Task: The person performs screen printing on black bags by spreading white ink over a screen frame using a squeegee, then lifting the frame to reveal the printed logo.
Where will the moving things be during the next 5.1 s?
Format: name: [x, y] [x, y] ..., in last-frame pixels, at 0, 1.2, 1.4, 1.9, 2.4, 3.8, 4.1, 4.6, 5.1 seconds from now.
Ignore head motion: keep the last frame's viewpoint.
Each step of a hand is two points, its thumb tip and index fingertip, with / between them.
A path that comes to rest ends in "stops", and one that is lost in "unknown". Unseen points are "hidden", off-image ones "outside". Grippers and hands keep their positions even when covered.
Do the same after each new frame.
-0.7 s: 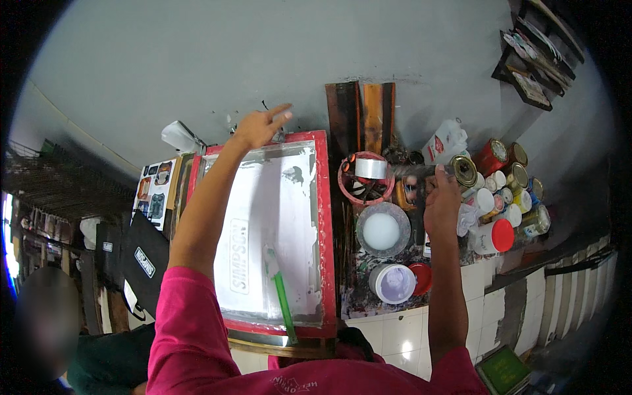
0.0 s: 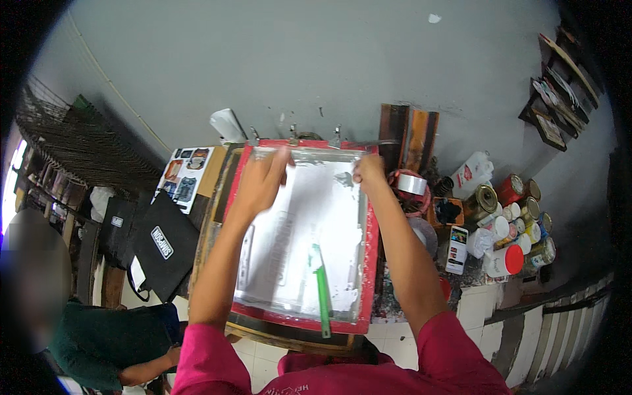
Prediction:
red screen printing frame: [299, 235] [281, 247] [283, 259] [235, 392] outside hidden hidden outside outside
dark metal scraper blade: hidden [385, 252] [383, 247] [325, 308] [248, 337] hidden hidden hidden hidden
green spatula: [322, 291] [315, 302] [317, 309] outside outside hidden hidden hidden hidden
ink-stained squeegee: [244, 259] [220, 265] [218, 274] outside outside hidden hidden hidden hidden
left hand: [275, 157]/[279, 177] [194, 278]/[214, 279] [187, 272]/[210, 274] outside outside [269, 351]/[272, 355] [262, 344]/[264, 348] [254, 340]/[257, 347] [254, 351]/[248, 352]
right hand: [350, 160]/[348, 159] [379, 269]/[371, 270] [377, 269]/[369, 268] [334, 306]/[326, 313] [258, 343]/[255, 348] [386, 183]/[385, 179] [386, 193]/[388, 185] [435, 240]/[434, 246] [469, 289]/[463, 295]

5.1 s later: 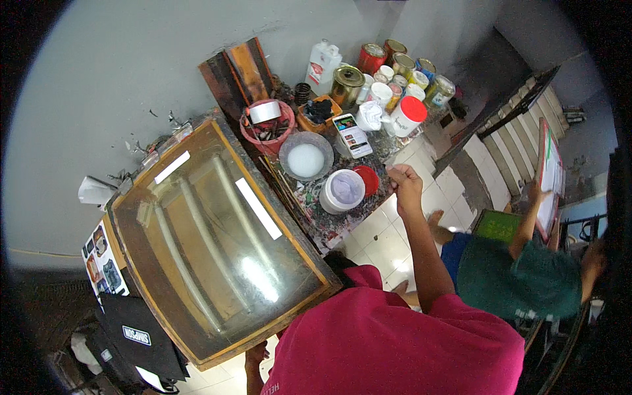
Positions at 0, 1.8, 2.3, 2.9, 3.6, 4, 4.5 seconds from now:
red jar lid: [366, 181] [359, 182] [343, 196] [339, 202] [337, 195] [333, 191] [339, 196]
left hand: [273, 346]/[270, 351] [348, 223]/[317, 217] [357, 199]/[314, 184] [345, 202]/[318, 194] [346, 203]/[318, 198] [342, 196]/[316, 192] [353, 200]/[313, 194]
right hand: [394, 163]/[393, 171] [359, 200]/[356, 161] [344, 208]/[317, 187] [329, 222]/[307, 197] [322, 215]/[313, 191] [316, 209]/[308, 181] [336, 211]/[314, 177]

